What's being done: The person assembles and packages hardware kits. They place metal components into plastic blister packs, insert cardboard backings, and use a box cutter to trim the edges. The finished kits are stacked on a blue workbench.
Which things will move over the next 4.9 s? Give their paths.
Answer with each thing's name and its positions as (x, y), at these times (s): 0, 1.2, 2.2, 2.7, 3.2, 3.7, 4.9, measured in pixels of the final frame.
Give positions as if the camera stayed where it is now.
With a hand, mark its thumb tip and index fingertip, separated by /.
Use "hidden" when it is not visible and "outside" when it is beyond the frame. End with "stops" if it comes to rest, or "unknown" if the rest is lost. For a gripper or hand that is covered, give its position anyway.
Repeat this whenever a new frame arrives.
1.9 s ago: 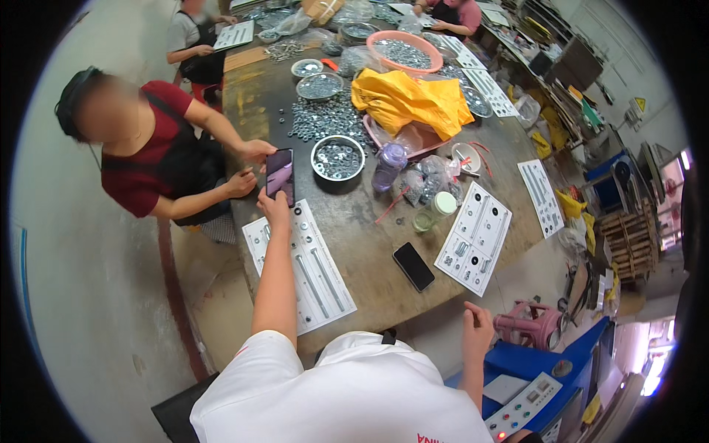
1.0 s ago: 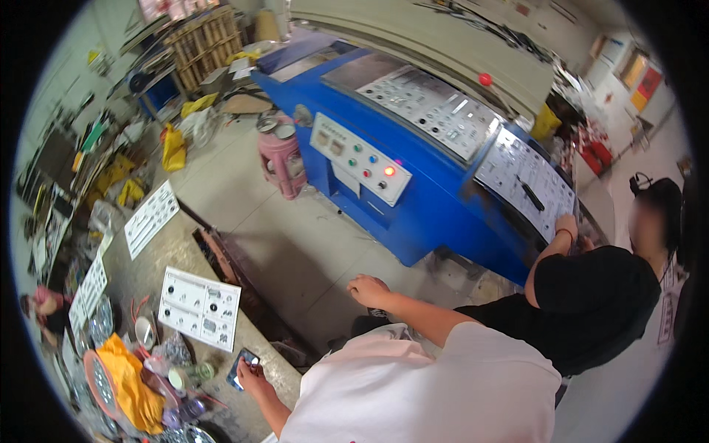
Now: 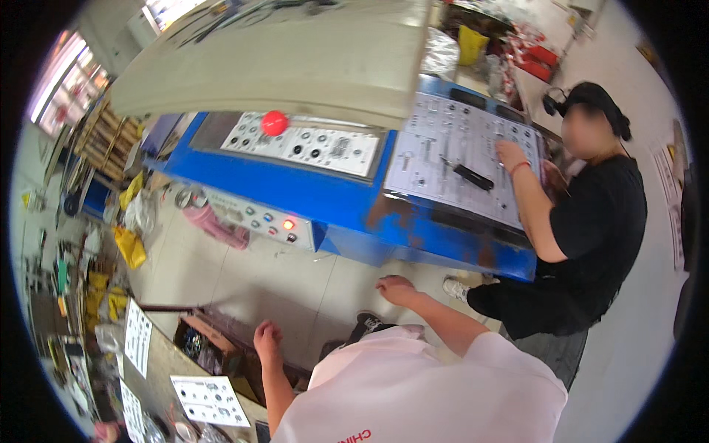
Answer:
left hand: (270, 326)/(271, 322) (282, 247)/(284, 244) (369, 383)/(389, 385) (413, 409)/(417, 410) (474, 423)/(472, 421) (464, 417)/(461, 415) (490, 396)/(486, 397)
right hand: (380, 290)/(377, 289) (370, 307)/(370, 306) (448, 313)/(446, 312) (460, 309)/(457, 311) (506, 346)/(505, 344) (524, 335)/(522, 334) (530, 321)/(529, 320)

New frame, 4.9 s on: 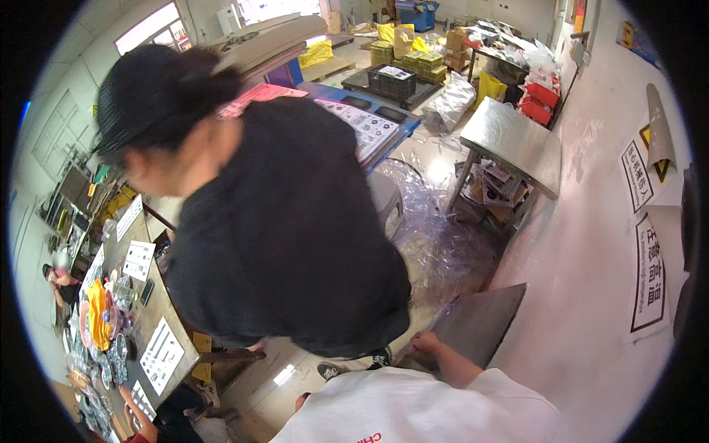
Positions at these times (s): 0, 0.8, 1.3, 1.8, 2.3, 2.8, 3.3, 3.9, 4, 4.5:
black box cutter: (309, 135) (309, 135) (309, 135) (309, 135) (344, 141) (325, 190) (359, 149) (384, 119) (394, 107) (359, 119)
hardware kit card with brown back: (338, 116) (338, 116) (299, 123) (296, 143) (308, 153) (302, 163) stops
hardware kit card with brown back: (374, 133) (374, 133) (345, 140) (360, 124) (344, 107) (347, 122) stops
clear plastic film strip: hidden hidden hidden hidden hidden (331, 203) (346, 172) (368, 139) (377, 143) (316, 151)
left hand: (319, 395)/(318, 396) (284, 235)/(288, 242) (260, 147)/(262, 151) (281, 185)/(288, 188) (328, 201)/(333, 201) (316, 210)/(324, 206) (329, 192)/(338, 191) (341, 163)/(353, 166) (337, 173)/(348, 177) (315, 210)/(321, 215)
right hand: (410, 343)/(413, 344) (425, 275)/(421, 277) (366, 150)/(372, 147) (396, 112)/(390, 108) (355, 146)/(340, 139) (332, 184)/(325, 184) (368, 147)/(363, 150) (393, 120)/(391, 121) (404, 109)/(402, 108) (369, 121)/(362, 126)

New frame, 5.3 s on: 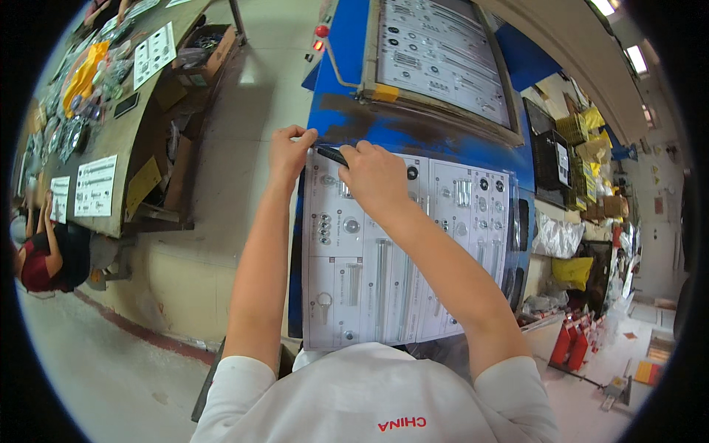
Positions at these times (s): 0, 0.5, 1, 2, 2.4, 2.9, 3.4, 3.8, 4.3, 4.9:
black box cutter: (333, 155) (334, 154) (452, 177) (496, 195) (496, 216) (482, 355) (472, 365) (456, 296) (433, 162) (413, 347)
hardware kit card with brown back: (362, 253) (362, 253) (362, 253) (362, 253) (362, 253) (362, 253) (362, 253) (380, 250) (370, 251) (370, 251)
hardware kit card with brown back: (468, 233) (468, 233) (468, 233) (468, 233) (468, 233) (468, 233) (468, 233) (461, 257) stops
clear plastic film strip: (321, 144) (331, 142) (387, 141) (519, 183) (522, 195) (568, 257) (588, 286) hidden hidden hidden
left hand: (316, 131)/(308, 140) (326, 129)/(320, 140) (322, 112)/(321, 122) (523, 173)/(511, 161) (529, 176)/(523, 163) (606, 244)/(610, 244) (616, 271)/(621, 268) (463, 246)/(470, 223) (422, 252)/(428, 229) (372, 265)/(379, 248)
right hand: (347, 169)/(347, 154) (351, 168)/(349, 154) (460, 188)/(462, 173) (528, 208)/(529, 194) (527, 229)/(526, 214) (506, 355)/(506, 338) (497, 369)/(495, 355) (492, 321)/(494, 298) (452, 199)/(449, 180) (437, 377)/(439, 352)

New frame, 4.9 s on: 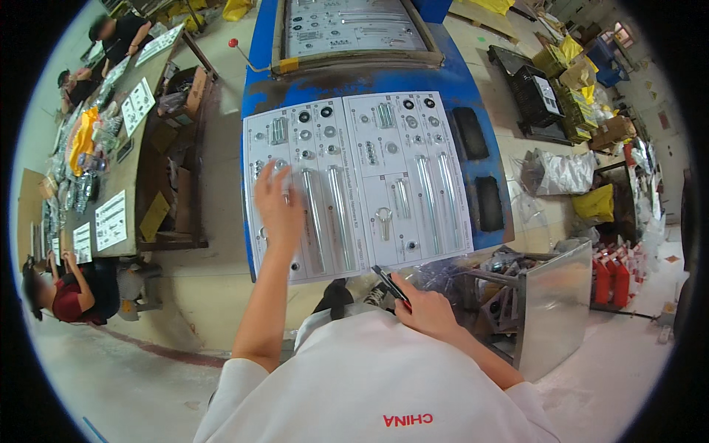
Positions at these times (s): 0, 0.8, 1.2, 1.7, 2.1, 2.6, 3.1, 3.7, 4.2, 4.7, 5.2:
black box cutter: (392, 288) (403, 297) (401, 305) (394, 303) (391, 307) (389, 308) (387, 307) (427, 288) (455, 291) (476, 289) (472, 265)
hardware kit card with brown back: (302, 188) (302, 187) (302, 195) (303, 190) (303, 192) (305, 193) (307, 195) (316, 192) (367, 193) (418, 177) (403, 179)
left hand: (288, 189)/(285, 170) (256, 226)/(251, 222) (256, 234)/(252, 230) (256, 228)/(251, 223) (256, 229)/(251, 226) (257, 230)/(252, 226) (258, 233)/(253, 228) (278, 220)/(276, 184) (384, 184)/(392, 165) (487, 182)/(476, 178) (407, 90)/(399, 84)
right hand: (400, 304)/(396, 274) (408, 313)/(408, 294) (406, 320)/(405, 303) (401, 318)/(401, 301) (397, 321)/(398, 304) (396, 322)/(397, 307) (394, 322)/(393, 305) (423, 296)/(430, 286) (444, 297)/(448, 296) (464, 293)/(468, 293) (463, 267)/(456, 266)

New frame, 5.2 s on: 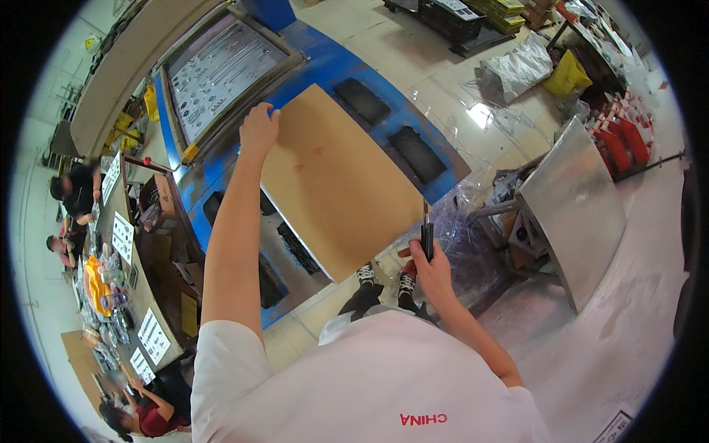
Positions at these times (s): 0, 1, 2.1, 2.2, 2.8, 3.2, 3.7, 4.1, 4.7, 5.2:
black box cutter: (427, 236) (400, 226) (264, 120) (263, 120) (327, 107) (369, 102) (427, 100) (428, 108) (427, 108) (388, 149)
hardware kit card with brown back: (338, 183) (319, 183) (332, 194) (331, 194) (353, 163) (371, 172) (363, 187) (360, 185) (363, 183) (365, 177)
hardware kit card with brown back: hidden hidden hidden hidden (407, 165) (417, 182) hidden hidden hidden hidden
left hand: (279, 112)/(272, 111) (272, 120)/(268, 121) (384, 257)/(398, 250) (386, 258)/(395, 253) (322, 283)/(307, 279) (315, 285)/(305, 280) (298, 230)/(276, 230) (369, 190)/(350, 168) unknown
right hand: (414, 244)/(412, 244) (381, 233)/(383, 237) (268, 132)/(276, 124) (269, 130)/(279, 122) (429, 33)/(420, 41) (452, 59)/(449, 63) (421, 111)/(429, 113) (421, 117)/(429, 119) (424, 116)/(432, 114) (405, 150)/(392, 133)

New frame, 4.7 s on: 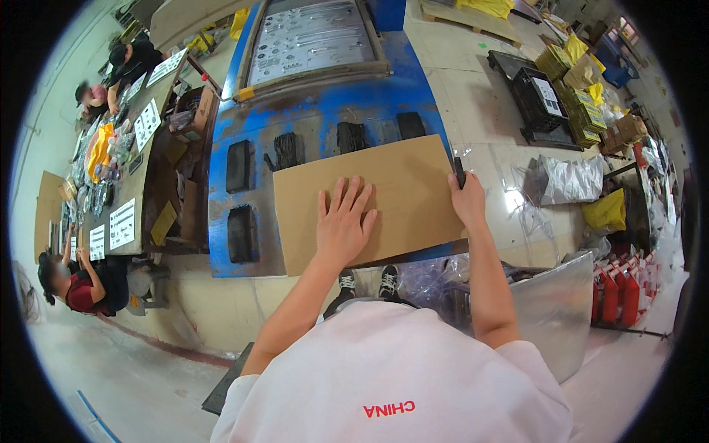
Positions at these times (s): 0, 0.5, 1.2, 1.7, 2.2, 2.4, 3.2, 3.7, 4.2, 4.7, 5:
black box cutter: (459, 173) (405, 188) (478, 141) (517, 207) (483, 197) (467, 190) (473, 173) (408, 79) (466, 138) (505, 386) (490, 408)
hardware kit card with brown back: (369, 204) (372, 200) (335, 156) (338, 199) (369, 218) (368, 218) (371, 208) (310, 82) (366, 112) (529, 333) (531, 378)
hardware kit card with brown back: hidden hidden (407, 150) (407, 150) (407, 150) (407, 150) (348, 91) (317, 64) hidden hidden hidden
right hand: (451, 178)/(460, 180) (418, 198)/(416, 177) (455, 147)/(451, 148) (505, 197)/(496, 197) (472, 197)/(470, 199) (458, 190)/(462, 192) (458, 175)/(461, 176) (394, 72)/(400, 74) (451, 136)/(456, 141) (505, 376)/(500, 379) (496, 397)/(490, 397)

